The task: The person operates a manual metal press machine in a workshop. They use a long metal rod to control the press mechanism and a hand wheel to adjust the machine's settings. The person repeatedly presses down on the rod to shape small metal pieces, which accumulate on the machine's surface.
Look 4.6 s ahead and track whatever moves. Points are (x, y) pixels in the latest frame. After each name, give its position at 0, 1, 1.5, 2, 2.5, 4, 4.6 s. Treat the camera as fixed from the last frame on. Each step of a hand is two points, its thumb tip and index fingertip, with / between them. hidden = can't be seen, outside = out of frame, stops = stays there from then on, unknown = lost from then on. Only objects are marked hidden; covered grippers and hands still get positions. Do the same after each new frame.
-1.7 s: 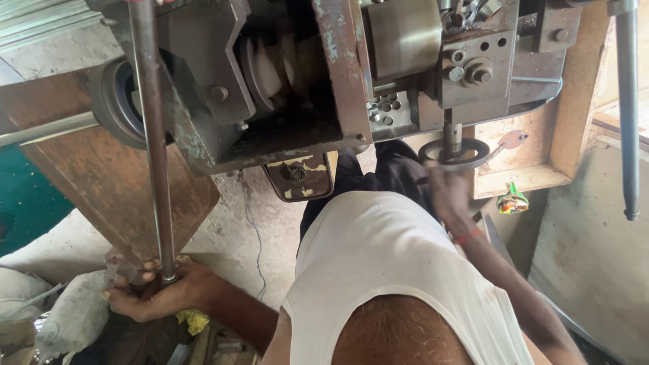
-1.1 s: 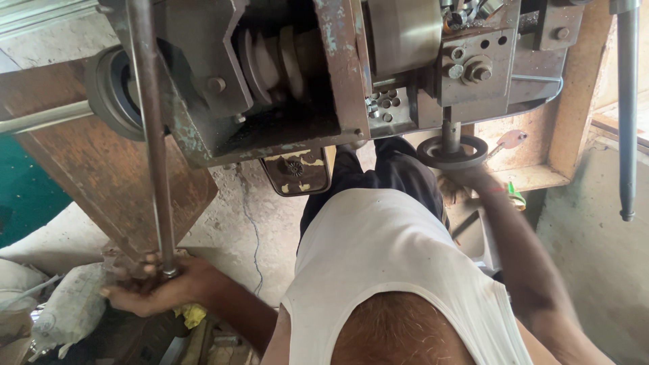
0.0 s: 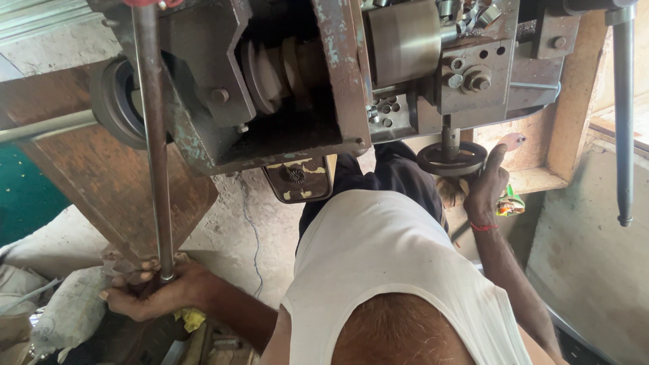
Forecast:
right hand: (505, 146)/(465, 158) (448, 164)/(446, 159) (451, 165)/(448, 158) (451, 160)/(448, 151) (504, 143)/(462, 150) (441, 165)/(438, 155) (435, 169)/(427, 172)

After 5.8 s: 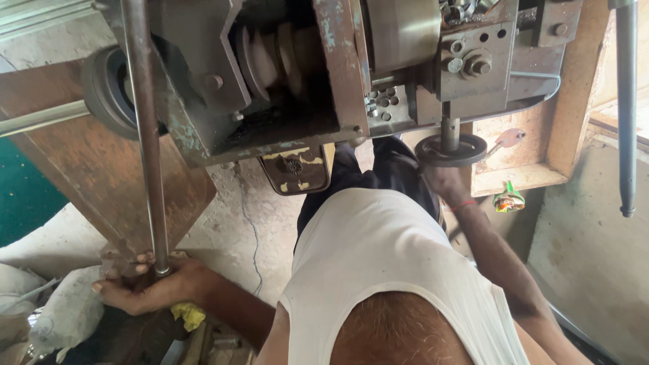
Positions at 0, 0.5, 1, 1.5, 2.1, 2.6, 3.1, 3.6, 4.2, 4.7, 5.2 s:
left hand: (133, 276)/(112, 282) (148, 261)/(108, 291) (101, 292)/(116, 277) (94, 292)/(113, 276) (107, 285)/(73, 335) (112, 287)/(69, 307) (161, 249)/(107, 294) (103, 279)/(87, 272) (94, 298)/(68, 337) (94, 298)/(66, 336) (131, 248)/(94, 274)
right hand: (424, 161)/(426, 158) (437, 163)/(433, 152) (457, 165)/(450, 159) (498, 146)/(461, 149) (509, 138)/(468, 157) (445, 160)/(445, 154) (446, 165)/(439, 151) (438, 164)/(439, 154) (505, 145)/(464, 152) (501, 145)/(467, 162) (460, 171)/(452, 169)

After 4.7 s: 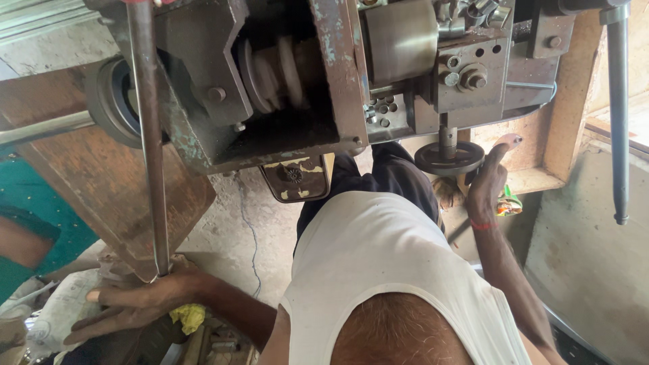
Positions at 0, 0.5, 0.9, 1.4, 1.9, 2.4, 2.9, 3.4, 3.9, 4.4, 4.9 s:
long metal lever rod: (152, 138) (150, 133) (157, 135) (157, 139) (157, 139) (154, 139) (152, 141) (185, 135) (168, 144) (163, 141) (153, 140)
left hand: (97, 300)/(68, 339) (135, 250)/(98, 277) (162, 256)/(121, 285) (142, 255)/(98, 281) (143, 253)/(105, 277) (156, 245)/(103, 275) (129, 261)/(114, 270) (138, 290)/(104, 300) (127, 268)/(143, 265) (148, 260)/(112, 276) (133, 258)/(129, 274)
right hand: (502, 147)/(468, 163) (461, 172)/(454, 170) (438, 167)/(438, 157) (443, 164)/(445, 154) (508, 148)/(468, 158) (508, 143)/(470, 162) (456, 158)/(453, 155) (456, 160)/(451, 149) (464, 165)/(454, 162) (510, 152)/(469, 151) (515, 143)/(470, 160)

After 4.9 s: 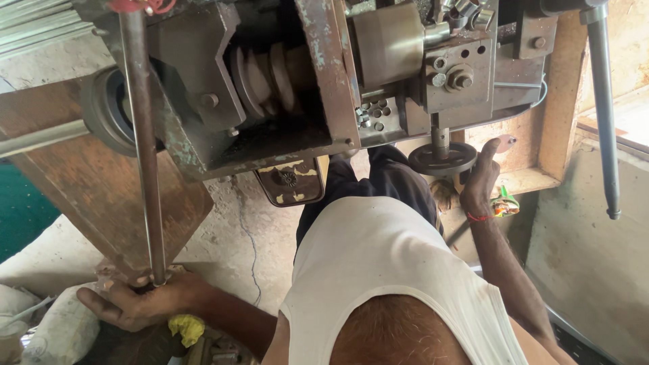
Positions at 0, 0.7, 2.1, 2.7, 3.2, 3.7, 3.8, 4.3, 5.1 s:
left hand: (127, 262)/(123, 278) (124, 267)/(134, 277) (144, 263)/(109, 281) (145, 267)/(130, 275) (133, 278)/(112, 272) (142, 274)/(111, 285) (148, 270)/(112, 284) (135, 279)/(118, 279) (141, 278)/(112, 291)
right hand: (499, 141)/(458, 160) (459, 172)/(449, 170) (494, 146)/(454, 152) (477, 158)/(450, 174) (449, 180)/(440, 180) (417, 174)/(416, 164) (425, 181)/(421, 176) (459, 164)/(438, 166) (483, 151)/(453, 163)

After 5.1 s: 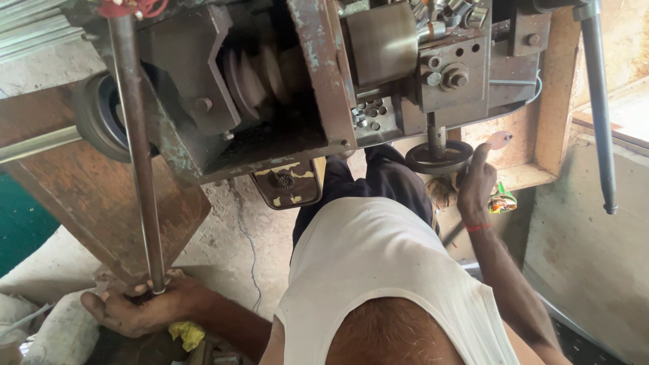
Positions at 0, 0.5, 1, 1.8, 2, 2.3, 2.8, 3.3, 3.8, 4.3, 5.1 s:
long metal lever rod: (141, 152) (18, 238) (73, 186) (151, 111) (153, 119) (133, 132) (118, 161) (110, 168) stops
dark metal hand wheel: (439, 157) (365, 157) (336, 156) (444, 181) (450, 185) (441, 177) (424, 166) (415, 163) stops
left hand: (137, 280)/(109, 293) (123, 273)/(96, 284) (128, 239)/(96, 247) (133, 221)/(100, 233) (132, 231)/(101, 245) (90, 257)/(95, 251) (106, 280)/(101, 293) (87, 303)/(67, 297) (90, 304)/(64, 301) (86, 301)/(89, 290) (90, 292)/(97, 292)
right hand: (481, 147)/(450, 160) (386, 169)/(385, 167) (335, 168)/(333, 156) (473, 185)/(450, 182) (499, 186)/(463, 176) (493, 172)/(457, 172) (440, 169)/(424, 171) (410, 187)/(407, 186) (388, 180)/(386, 173) (412, 175)/(399, 175) (457, 151)/(426, 160)

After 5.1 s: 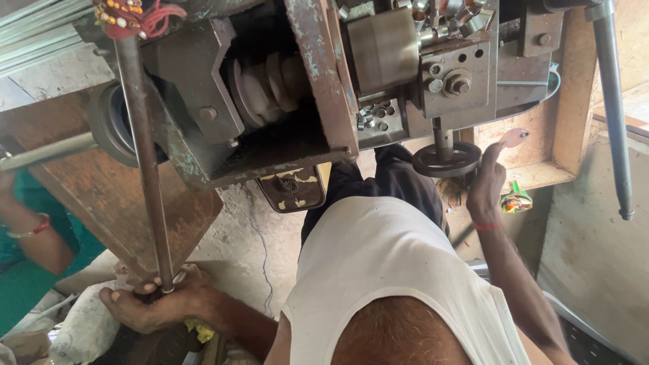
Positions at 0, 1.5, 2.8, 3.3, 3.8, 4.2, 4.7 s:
left hand: (131, 285)/(136, 285) (119, 296)/(111, 282) (117, 297)/(102, 281) (133, 284)/(150, 289) (120, 300)/(102, 287) (118, 297)/(100, 286) (118, 298)/(111, 279)
right hand: (493, 145)/(457, 155) (422, 180)/(422, 176) (460, 176)/(451, 167) (432, 169)/(429, 163) (430, 170)/(425, 168) (502, 144)/(461, 149) (484, 152)/(453, 168)

